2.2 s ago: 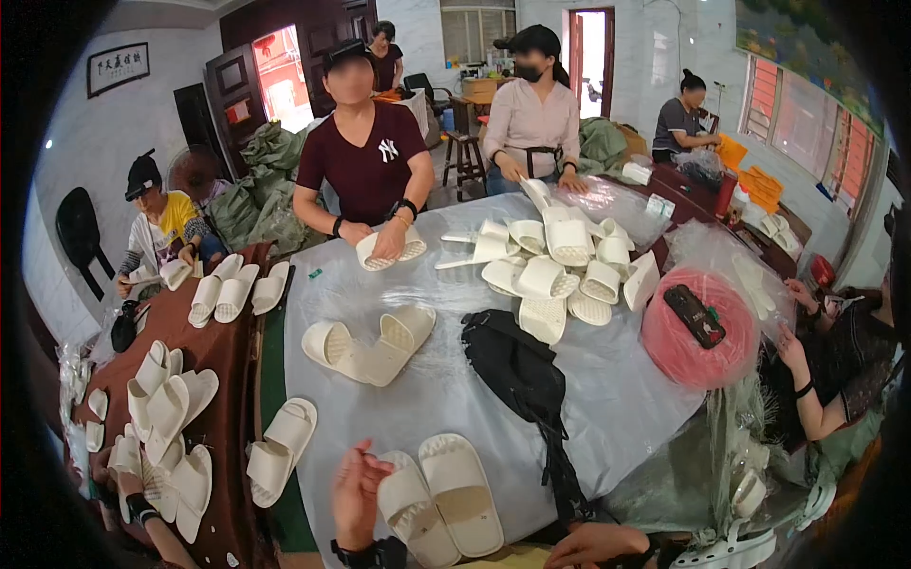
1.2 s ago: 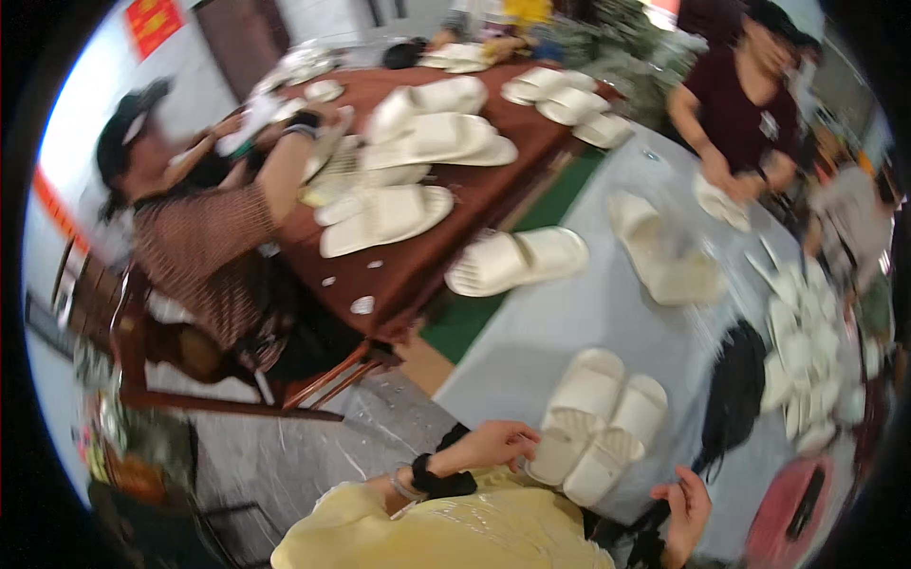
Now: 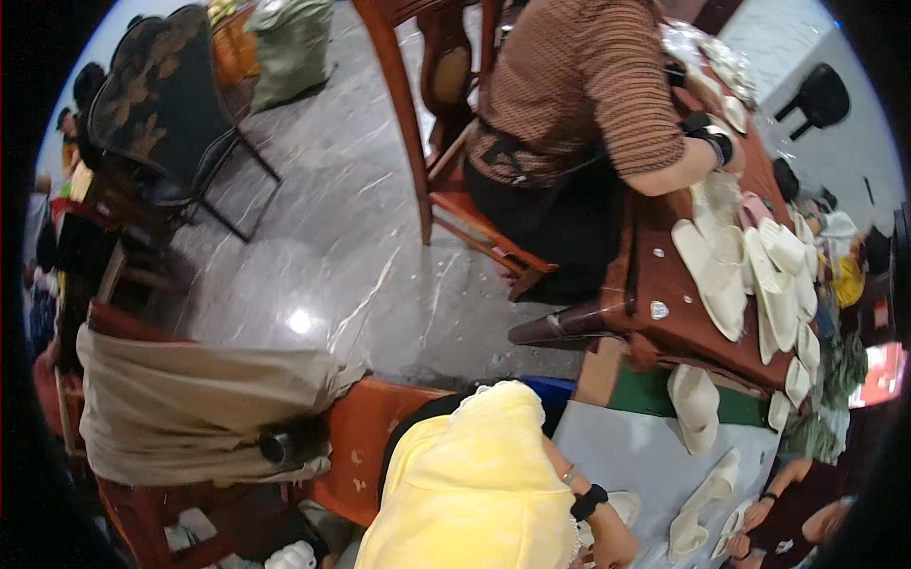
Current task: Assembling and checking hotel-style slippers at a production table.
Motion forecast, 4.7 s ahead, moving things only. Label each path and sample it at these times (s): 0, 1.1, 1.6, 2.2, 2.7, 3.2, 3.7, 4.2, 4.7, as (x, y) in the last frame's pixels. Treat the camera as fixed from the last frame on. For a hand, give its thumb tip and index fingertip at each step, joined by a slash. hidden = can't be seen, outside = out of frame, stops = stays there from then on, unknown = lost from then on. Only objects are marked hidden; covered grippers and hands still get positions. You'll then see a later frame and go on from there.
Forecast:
thin clear plastic tag fastener: hidden hidden (575, 511) (582, 513) (598, 525) (600, 542) (601, 558) (591, 557) (582, 550)
left hand: outside (544, 519)/(552, 518) (583, 507)/(578, 510) (587, 506)/(587, 509) (601, 523)/(603, 516) (623, 534)/(624, 531) (605, 555)/(596, 553) (590, 559)/(584, 554) (594, 550)/(592, 544)
right hand: outside outside outside (616, 504)/(608, 500) (640, 544)/(641, 539) outside/(610, 557) (603, 560)/(590, 544) (600, 562)/(573, 564) (567, 560)/(563, 547)

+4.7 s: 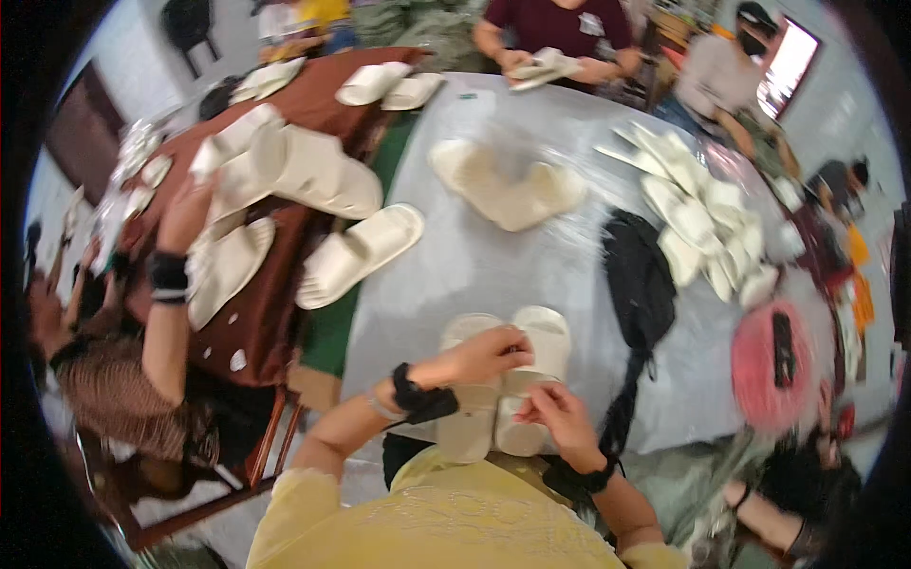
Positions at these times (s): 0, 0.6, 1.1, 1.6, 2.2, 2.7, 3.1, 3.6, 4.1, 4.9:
thin clear plastic tag fastener: (530, 373) (527, 377) (531, 349) (509, 319) (500, 328) (504, 334) (507, 339) (509, 353) (509, 357) (491, 340)
left hand: (529, 359)/(527, 356) (539, 365)/(531, 361) (538, 343)/(535, 344) (509, 323)/(510, 322) (485, 335)/(492, 330) (493, 340)/(499, 334) (496, 345)/(496, 345) (507, 362)/(506, 352) (509, 367)/(508, 358) (494, 344)/(491, 343)
right hand: (539, 392)/(526, 394) (529, 391)/(520, 392) (531, 397)/(512, 390) (512, 329)/(506, 321) (516, 332)/(511, 327) (518, 338)/(514, 333) (513, 341)/(515, 320) (498, 358)/(515, 309) (500, 359)/(538, 302) (500, 353)/(500, 337)

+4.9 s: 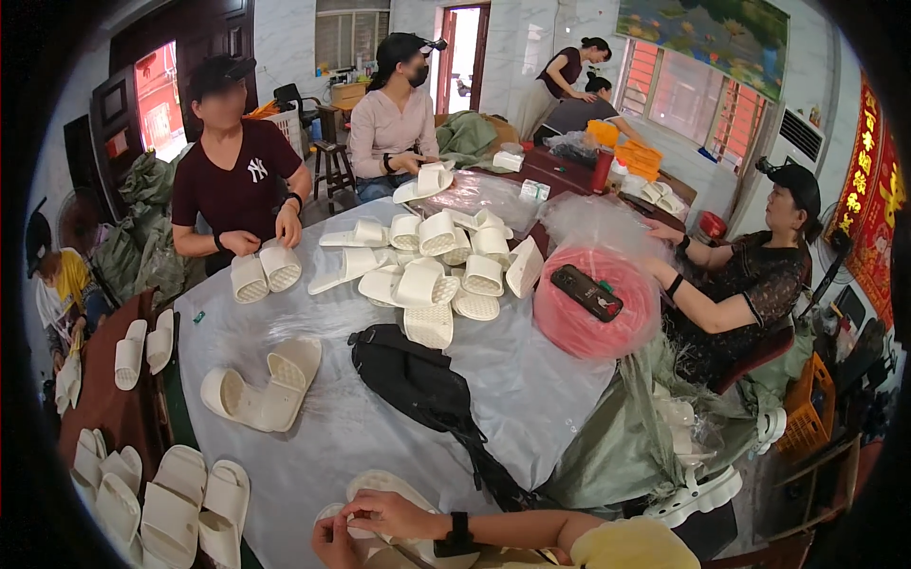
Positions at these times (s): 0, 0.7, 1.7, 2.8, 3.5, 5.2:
thin clear plastic tag fastener: (342, 518) (344, 510) (353, 503) (352, 513) stops
right hand: (355, 522)/(344, 512) (359, 513)/(352, 507) (363, 496)/(357, 492) (361, 509)/(355, 505) stops

